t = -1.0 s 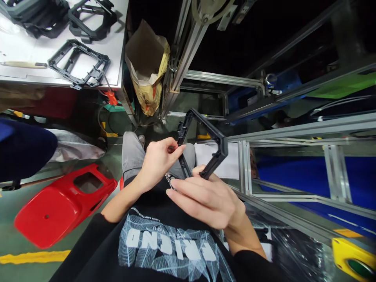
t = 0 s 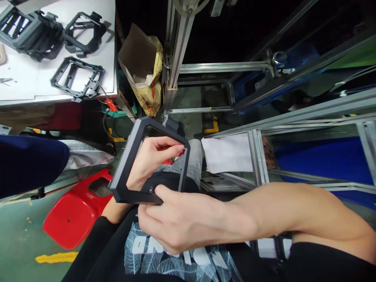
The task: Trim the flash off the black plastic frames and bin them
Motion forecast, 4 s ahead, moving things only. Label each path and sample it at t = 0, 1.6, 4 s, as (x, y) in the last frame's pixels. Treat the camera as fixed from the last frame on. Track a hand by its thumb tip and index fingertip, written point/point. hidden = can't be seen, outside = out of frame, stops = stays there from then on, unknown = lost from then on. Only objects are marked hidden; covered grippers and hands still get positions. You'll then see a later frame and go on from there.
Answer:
metal nail clipper: (151, 190) (145, 197) hidden
left hand: (186, 148)/(184, 148) (194, 151)/(187, 148) (184, 150)/(189, 147)
right hand: (150, 222)/(147, 209) (149, 231)/(149, 221) unknown

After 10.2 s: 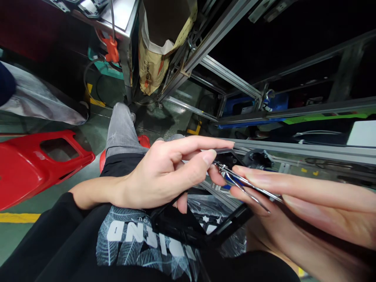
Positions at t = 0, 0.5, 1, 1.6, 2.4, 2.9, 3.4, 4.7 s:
black plastic frame: (207, 200) (215, 180) (199, 154) (207, 154) (205, 153) (212, 157) (212, 159) (199, 147)
metal nail clipper: hidden hidden (311, 173) (284, 182) (268, 178) (281, 185) (284, 187) (239, 137)
left hand: (221, 155)/(235, 145) (195, 111)/(209, 114) (177, 96)/(189, 100) (173, 89)/(192, 95) (176, 89)/(192, 92) (182, 88)/(196, 97) (182, 93)/(194, 100) (171, 91)/(190, 91)

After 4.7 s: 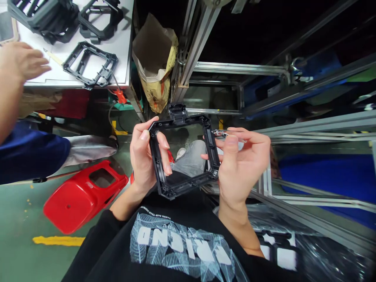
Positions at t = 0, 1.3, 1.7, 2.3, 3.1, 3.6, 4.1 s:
black plastic frame: (184, 154) (197, 187) (183, 185) (173, 182) hidden hidden (189, 142)
metal nail clipper: (224, 136) hidden (223, 141) (219, 152) (337, 174) hidden hidden
left hand: (145, 124)/(159, 119) (171, 154)/(172, 133) (164, 151)/(167, 137) (175, 154)/(144, 113) unknown

